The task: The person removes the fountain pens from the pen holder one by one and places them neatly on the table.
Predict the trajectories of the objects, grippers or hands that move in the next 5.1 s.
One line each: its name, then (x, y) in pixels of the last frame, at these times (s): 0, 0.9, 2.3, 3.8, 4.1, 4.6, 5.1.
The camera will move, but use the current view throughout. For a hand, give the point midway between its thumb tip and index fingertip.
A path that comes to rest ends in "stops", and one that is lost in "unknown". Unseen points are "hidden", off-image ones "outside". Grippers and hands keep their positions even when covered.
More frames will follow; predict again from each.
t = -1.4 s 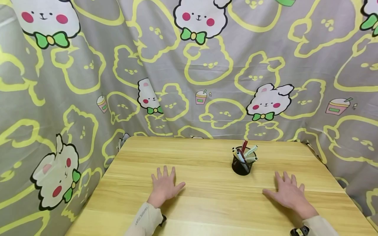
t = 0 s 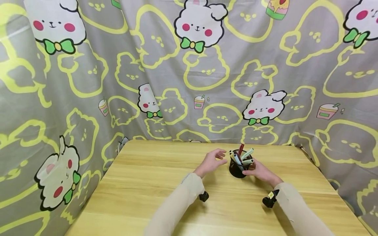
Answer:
yellow fountain pen: (233, 159) (231, 157) (221, 144) (200, 175) (202, 177) (204, 178) (206, 178)
left hand: (228, 157) (235, 156) (216, 135) (198, 159) (199, 162) (202, 164) (204, 164)

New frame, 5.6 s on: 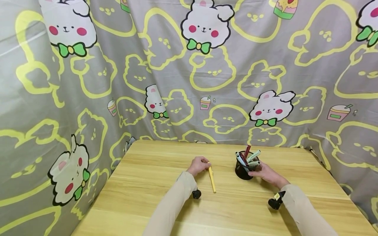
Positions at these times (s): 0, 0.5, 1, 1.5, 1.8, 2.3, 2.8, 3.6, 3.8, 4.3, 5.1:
pale green fountain pen: hidden hidden hidden hidden hidden (240, 157) (240, 157) (240, 157) (241, 159) (240, 157) (233, 151)
left hand: (211, 166) (211, 166) (211, 166) (211, 167) (211, 167) (210, 165) (218, 154) (242, 157) (241, 158) (240, 153) (228, 143)

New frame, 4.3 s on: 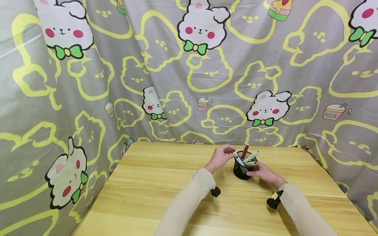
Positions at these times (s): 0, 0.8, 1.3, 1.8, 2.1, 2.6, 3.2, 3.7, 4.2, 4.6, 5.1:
pale green fountain pen: (238, 157) (230, 151) (217, 151) (204, 158) (203, 163) (203, 170) (203, 176) (205, 177) (209, 177) (212, 175) (208, 175)
left hand: (237, 153) (225, 143) (208, 141) (197, 146) (197, 149) (201, 155) (202, 159) (204, 161) (206, 161) (207, 160) (204, 162)

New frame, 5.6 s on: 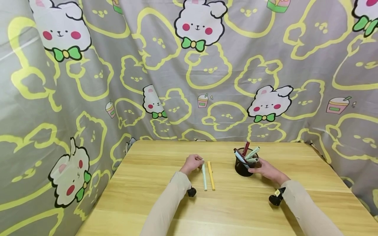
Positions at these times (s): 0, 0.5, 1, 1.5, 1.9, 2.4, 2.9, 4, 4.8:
pale green fountain pen: (204, 176) (201, 176) (199, 178) (193, 175) stops
light blue fountain pen: (240, 157) (240, 157) (240, 157) (240, 157) (240, 157) (240, 157) (240, 157) (239, 156) (233, 151)
left hand: (204, 162) (204, 164) (204, 164) (202, 162) (215, 156) (227, 156) (236, 153) (238, 153) (225, 143)

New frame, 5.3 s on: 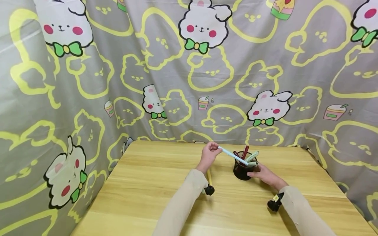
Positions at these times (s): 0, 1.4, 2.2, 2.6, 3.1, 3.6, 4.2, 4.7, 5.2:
light blue fountain pen: (233, 156) (200, 161) (191, 177) (193, 178) (192, 178) (191, 178) stops
left hand: (222, 148) (192, 149) (190, 161) (193, 162) (193, 163) stops

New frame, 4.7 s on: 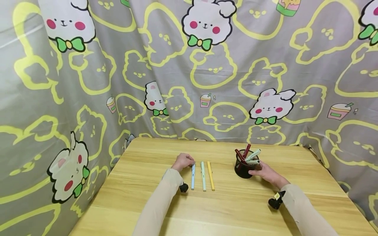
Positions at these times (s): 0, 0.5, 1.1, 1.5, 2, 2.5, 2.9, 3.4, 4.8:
dark red fountain pen: (240, 156) (240, 156) (240, 156) (240, 156) (240, 156) (240, 156) (240, 156) (241, 155) (220, 144)
left hand: (195, 163) (195, 163) (198, 157) (200, 160) (204, 159) (219, 156) (232, 150) (241, 151) (215, 130)

